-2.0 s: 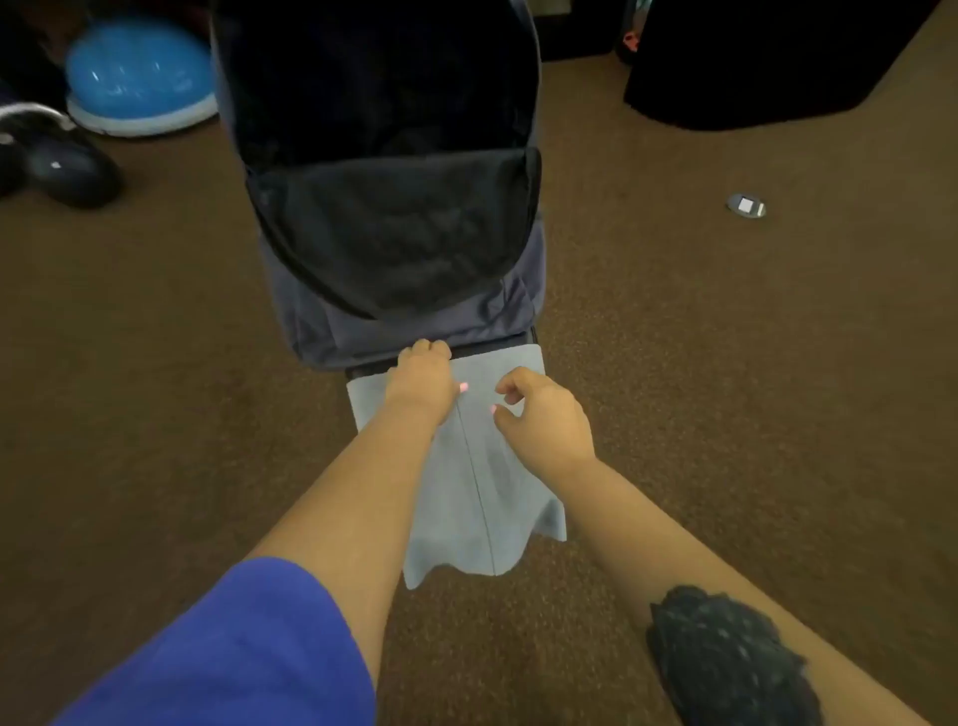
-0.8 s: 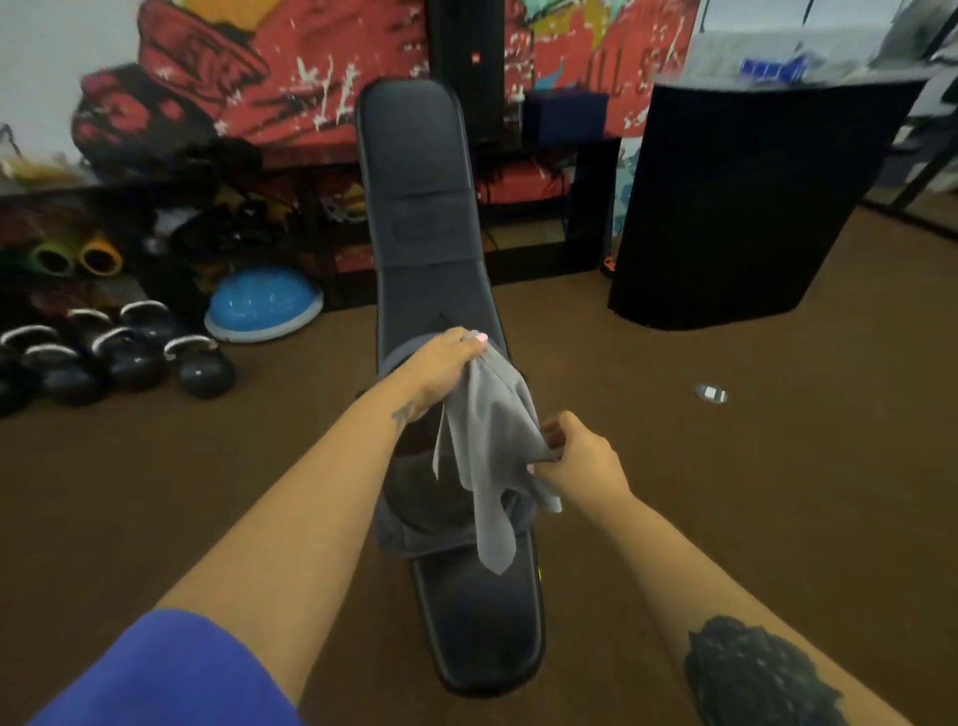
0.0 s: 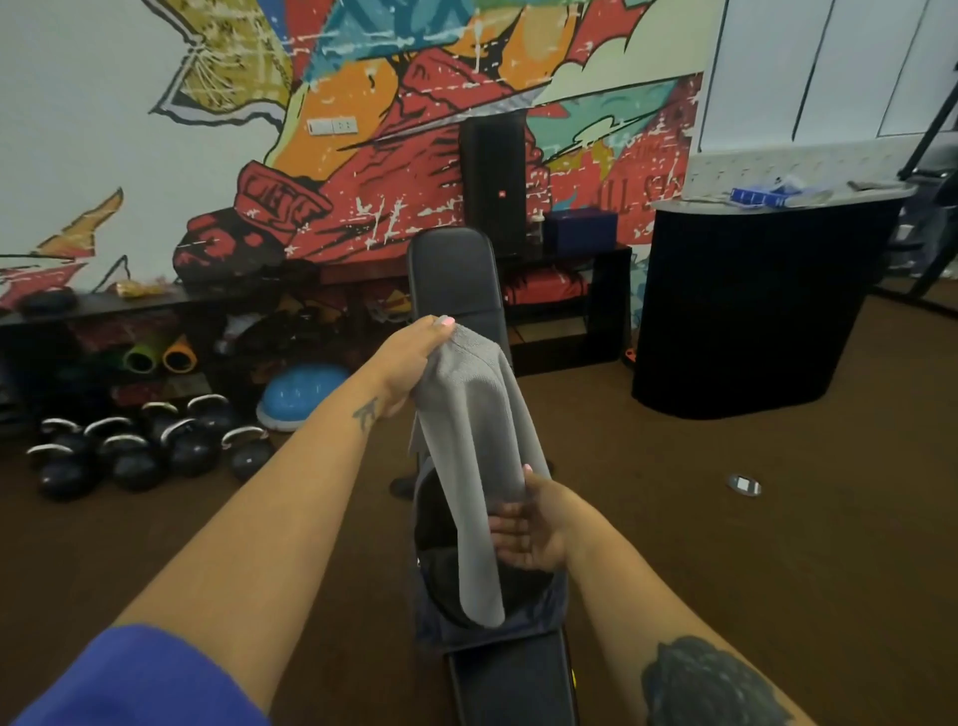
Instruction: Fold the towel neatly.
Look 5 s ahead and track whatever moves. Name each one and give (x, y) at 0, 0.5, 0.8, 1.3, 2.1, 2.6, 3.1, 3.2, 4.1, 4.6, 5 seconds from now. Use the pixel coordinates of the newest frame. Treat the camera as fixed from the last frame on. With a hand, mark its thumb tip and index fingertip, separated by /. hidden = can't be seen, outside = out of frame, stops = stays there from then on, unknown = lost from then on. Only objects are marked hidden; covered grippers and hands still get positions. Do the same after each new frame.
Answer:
gray towel: (479, 449) (471, 450) (480, 441) (443, 485) (439, 456) (467, 478) (496, 478) (498, 473) (463, 479) (458, 507) (483, 454)
left hand: (453, 323)/(463, 341) (403, 344)/(403, 362) (398, 371)/(398, 380) (392, 373)/(390, 383) (390, 342)/(382, 311) (381, 383)/(393, 369) (405, 420)/(408, 411) (403, 412)/(408, 411) (446, 387)/(434, 378) (450, 380)/(426, 378) (468, 436)/(467, 411)
right hand: (516, 469)/(488, 512) (571, 425)/(555, 440) (598, 397)/(586, 406) (539, 434)/(536, 418) (510, 454)/(512, 464) (575, 392)/(568, 414) (586, 365)/(588, 399) (588, 364)/(586, 391) (552, 405)/(565, 392) (431, 400)/(447, 390) (475, 314)/(476, 315)

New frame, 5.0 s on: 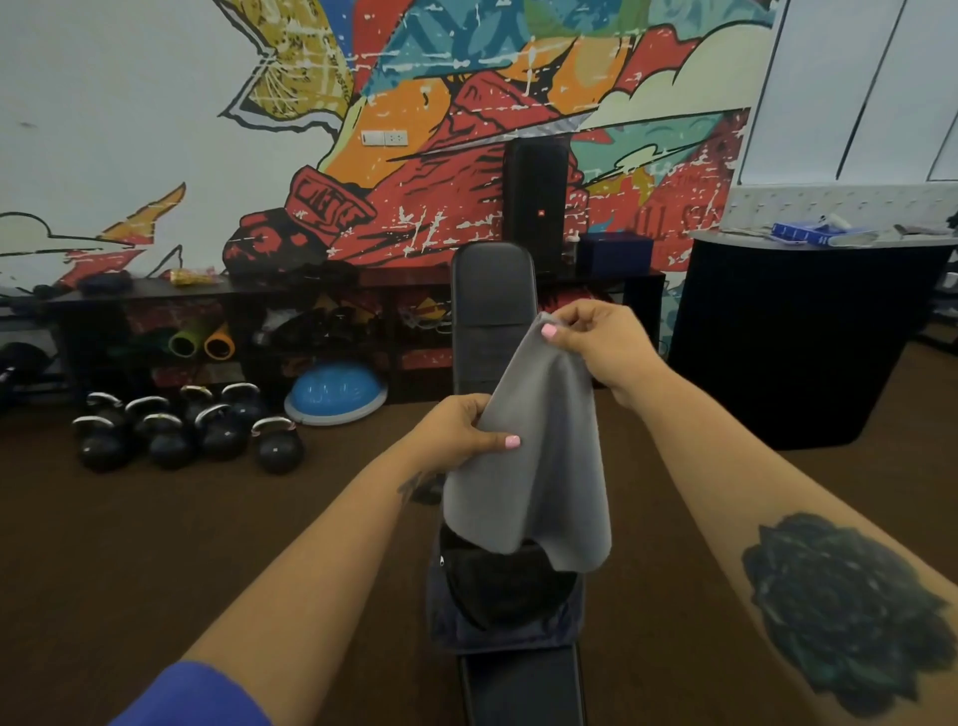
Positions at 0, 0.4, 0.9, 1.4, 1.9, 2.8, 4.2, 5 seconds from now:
gray towel: (536, 457) (574, 426) (570, 435) (566, 443) (563, 448) (537, 453) (547, 454) (570, 440)
left hand: (523, 438)/(520, 416) (497, 436)/(495, 435) (475, 397)/(472, 388) (477, 389)/(475, 388) (475, 386)/(468, 385) (442, 341)/(454, 352) (548, 367)/(554, 357) (564, 412)/(556, 385)
right hand: (540, 326)/(541, 327) (618, 294)/(616, 294) (656, 331)/(655, 329) (663, 345)/(661, 338) (664, 353)/(659, 357) (647, 356)/(640, 355) (560, 379)/(548, 367) (546, 329)/(558, 332)

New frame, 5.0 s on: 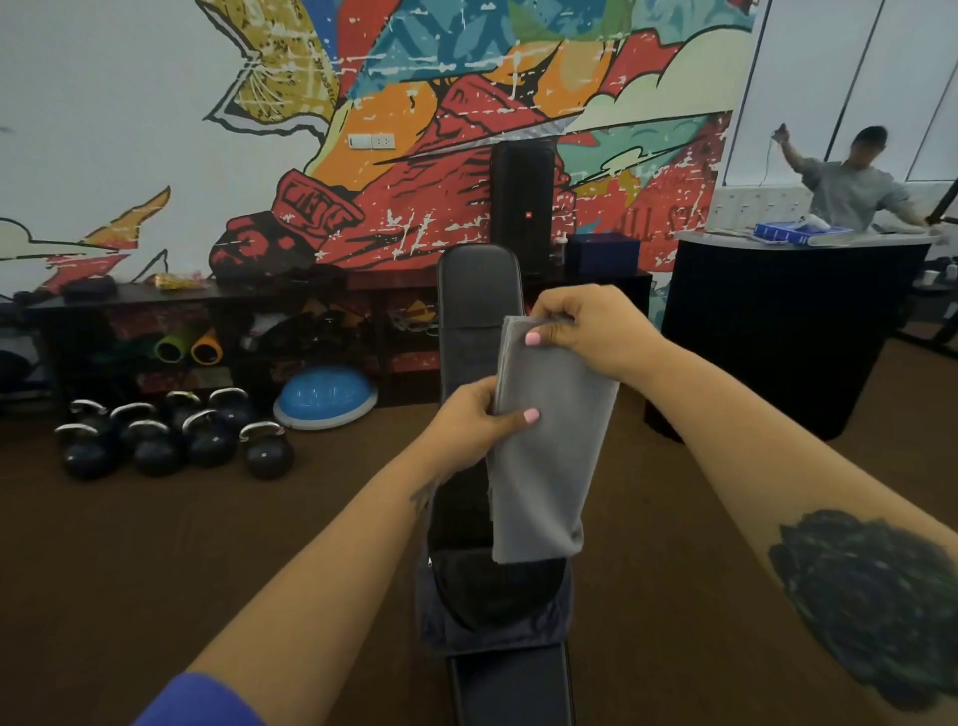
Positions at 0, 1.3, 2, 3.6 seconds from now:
gray towel: (546, 439) (534, 432) (533, 398) (502, 393)
left hand: (541, 410)/(533, 385) (554, 370)/(534, 361) (553, 312)/(552, 315) (444, 311)/(446, 322)
right hand: (520, 330)/(533, 332) (536, 350)/(544, 346) (591, 472)/(591, 488) (595, 411)/(595, 411)

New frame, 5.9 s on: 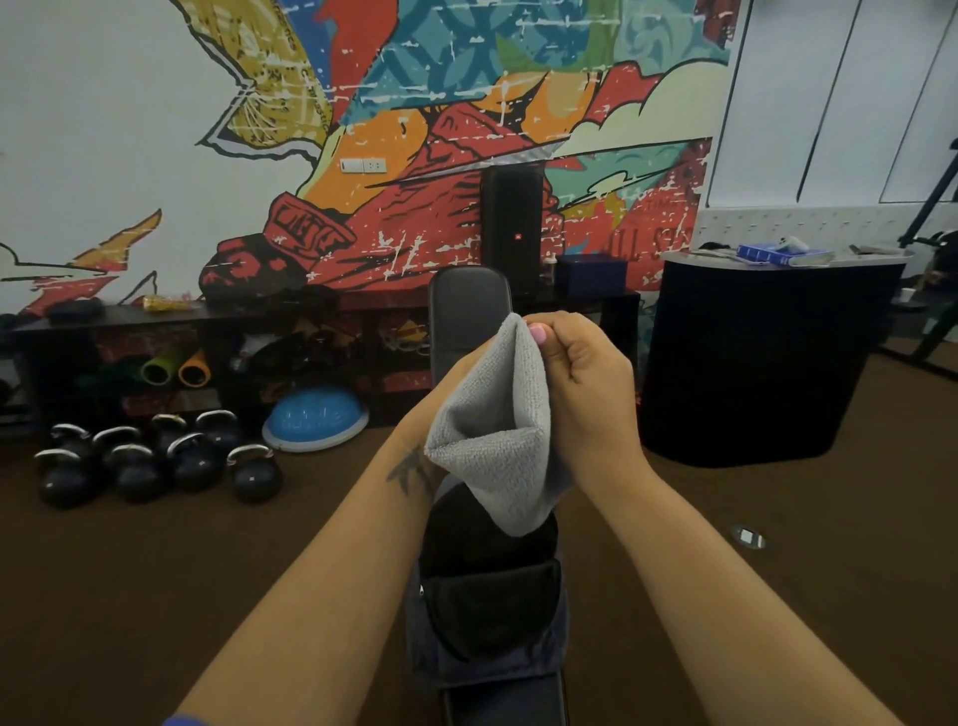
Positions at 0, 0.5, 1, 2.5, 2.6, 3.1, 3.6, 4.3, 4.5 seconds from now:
gray towel: (501, 427) (506, 442) (536, 420) (545, 403) (534, 400) (509, 412) (492, 445) (486, 473) (494, 473)
right hand: (529, 319)/(507, 328) (528, 329)/(510, 365) (582, 320)/(563, 350) (615, 345)/(623, 348) (572, 372)/(613, 342) (542, 408)/(535, 371) (514, 449)/(512, 400) (502, 495)/(508, 435) (514, 496)/(515, 439)

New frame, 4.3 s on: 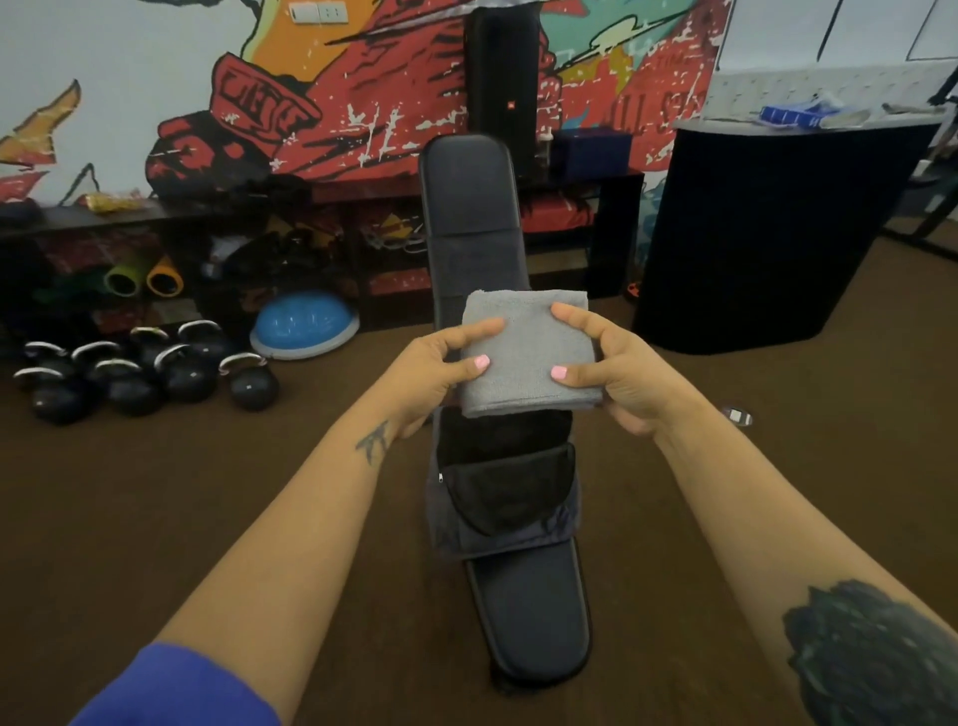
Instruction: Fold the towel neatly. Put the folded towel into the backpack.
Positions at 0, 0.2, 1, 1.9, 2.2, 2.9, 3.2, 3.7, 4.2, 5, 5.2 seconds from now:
gray towel: (527, 352) (529, 355) (543, 382) (514, 407) (503, 404) (495, 453) (485, 453) hidden hidden hidden hidden
blue-gray backpack: (503, 472) (503, 472) (503, 472) (503, 472) (505, 456) (510, 445) (509, 441) (503, 441) (502, 440) (504, 422) (504, 422)
black bottle: hidden hidden hidden (513, 446) (513, 446) (513, 446) (513, 446) (513, 446) (513, 446) (496, 461) (477, 484)
left hand: (490, 360)/(503, 317) (495, 365)/(491, 317) (499, 409)/(498, 392) (503, 444)/(499, 441) (504, 452)/(502, 456) (500, 453)/(505, 456) (500, 448)/(504, 452) (494, 430)/(496, 430) (502, 432)/(497, 434) (472, 442)/(479, 433) (465, 436)/(467, 443)
right hand: (549, 373)/(549, 308) (555, 376)/(552, 315) (563, 381)/(544, 348) (532, 404)/(503, 378) (517, 396)/(498, 373) (506, 444)/(501, 447) (498, 448)/(495, 450) (501, 420)/(504, 417) (520, 413)/(520, 414) (489, 452)/(482, 440) (482, 485)/(467, 471)

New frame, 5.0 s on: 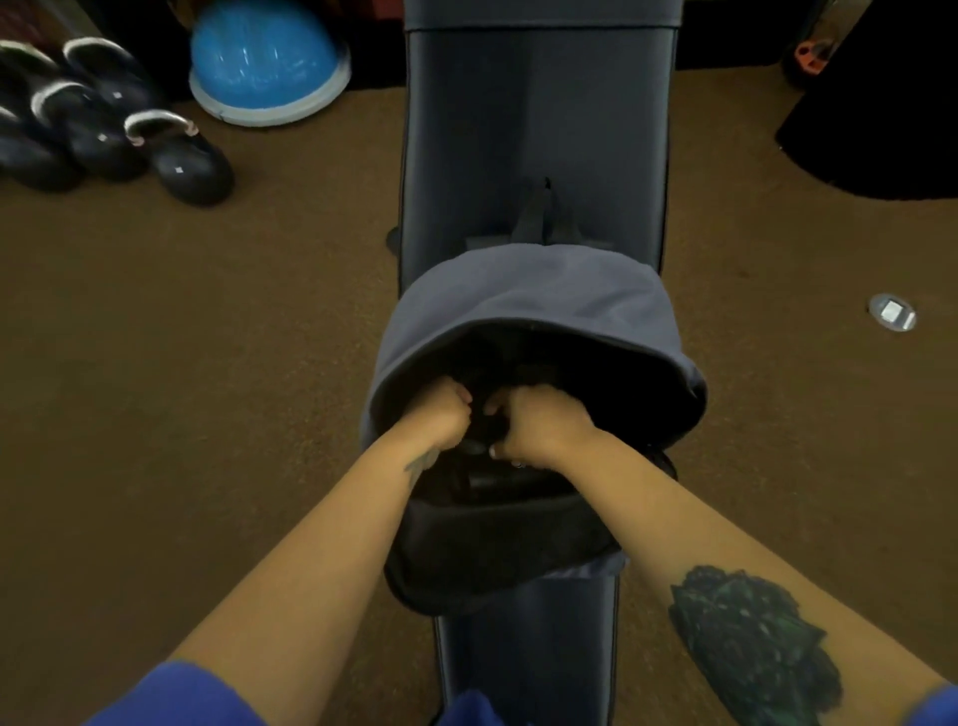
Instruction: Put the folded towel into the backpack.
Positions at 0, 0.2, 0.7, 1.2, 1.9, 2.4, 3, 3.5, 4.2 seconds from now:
blue-gray backpack: (527, 419) (527, 419) (527, 419) (527, 419) (541, 426) (545, 429) (532, 425) (545, 424) (542, 420)
black bottle: (501, 476) (461, 482) (517, 460) (574, 436) (607, 431) (632, 442) stops
flat dark gray pouch: hidden hidden hidden (460, 467) (451, 485) (451, 485) (444, 489) (469, 497) (463, 501)
left hand: (461, 409)/(477, 403) (450, 393)/(455, 396) (463, 447)/(454, 451) (486, 520)/(484, 526) (499, 540)/(478, 540) (515, 545)/(473, 569) (475, 605)/(494, 606) (484, 616)/(498, 599) (488, 570)/(508, 567)
right hand: (491, 444)/(484, 404) (470, 487)/(451, 439) (478, 474)/(457, 435) (580, 488)/(558, 393) (572, 469)/(599, 389) (511, 456)/(508, 436) (483, 451)/(486, 447) (528, 480)/(524, 455) (518, 458)/(525, 444)

